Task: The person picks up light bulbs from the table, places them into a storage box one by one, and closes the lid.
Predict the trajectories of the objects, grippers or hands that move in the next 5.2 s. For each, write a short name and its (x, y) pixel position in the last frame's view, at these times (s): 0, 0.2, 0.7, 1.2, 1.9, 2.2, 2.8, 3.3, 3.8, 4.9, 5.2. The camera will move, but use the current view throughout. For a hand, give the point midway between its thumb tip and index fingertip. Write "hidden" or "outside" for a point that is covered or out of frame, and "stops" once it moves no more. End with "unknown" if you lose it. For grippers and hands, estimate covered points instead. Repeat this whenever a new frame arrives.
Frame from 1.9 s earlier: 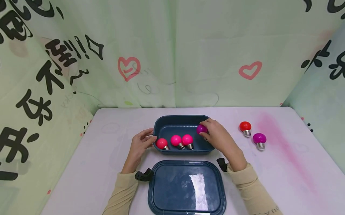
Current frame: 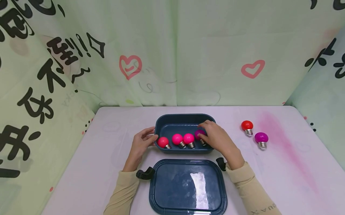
red light bulb: (247, 127) (247, 127) (247, 127) (247, 127) (247, 127) (247, 127) (245, 125) (245, 126) (243, 126) (236, 124) (232, 122)
right hand: (203, 131) (205, 129) (213, 125) (223, 123) (235, 121) (239, 122) (244, 122) (245, 125) (244, 126) (237, 124) (233, 123)

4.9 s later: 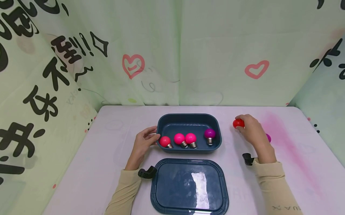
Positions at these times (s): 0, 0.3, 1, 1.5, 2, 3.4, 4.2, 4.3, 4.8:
red light bulb: (239, 124) (235, 122) (227, 121) (219, 121) (210, 122) (197, 129) stops
right hand: (239, 125) (235, 123) (229, 121) (222, 121) (212, 124) (199, 129) (199, 129) (200, 128) (207, 127)

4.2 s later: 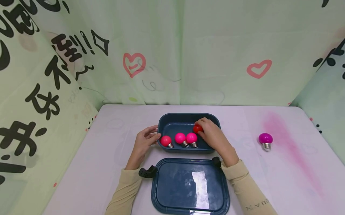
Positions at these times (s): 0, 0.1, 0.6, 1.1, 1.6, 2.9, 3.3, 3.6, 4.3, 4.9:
purple light bulb: (266, 140) (266, 140) (266, 140) (266, 140) (266, 140) (266, 140) (266, 140) (266, 139) (266, 139) (252, 134)
right hand: (200, 128) (201, 128) (208, 127) (220, 125) (232, 124) (255, 129) (262, 131) (264, 133) (264, 136) (249, 131)

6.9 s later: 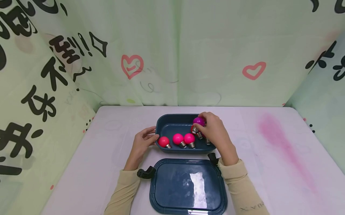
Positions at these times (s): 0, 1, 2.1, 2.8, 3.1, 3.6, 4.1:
purple light bulb: (198, 124) (186, 125) (183, 127) stops
right hand: (201, 121) (191, 123) (187, 124) (187, 124) (190, 124) (198, 126) (208, 130)

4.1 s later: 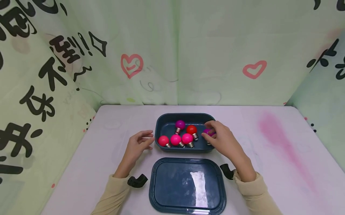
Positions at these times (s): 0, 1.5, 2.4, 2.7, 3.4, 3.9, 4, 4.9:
dark blue box lid: (188, 185) (188, 185) (187, 185) (187, 184) (187, 183) (189, 181) (189, 180) (190, 176)
left hand: (159, 134) (155, 160) (158, 165) (158, 164) (158, 165) (158, 163) (157, 162) (156, 160)
right hand: (207, 130) (222, 162) (220, 170) (220, 169) (222, 166) (223, 162) (223, 162) (228, 160)

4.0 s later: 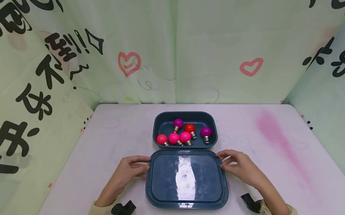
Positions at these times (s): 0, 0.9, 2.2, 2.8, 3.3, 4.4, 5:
dark blue box lid: (187, 179) (188, 174) (189, 165) (188, 157) (188, 146) (185, 140) (187, 145)
left hand: (156, 161) (154, 159) (153, 154) (152, 148) (153, 148) (153, 145) (156, 144)
right hand: (221, 160) (226, 158) (227, 153) (229, 149) (229, 149) (225, 145) (225, 142)

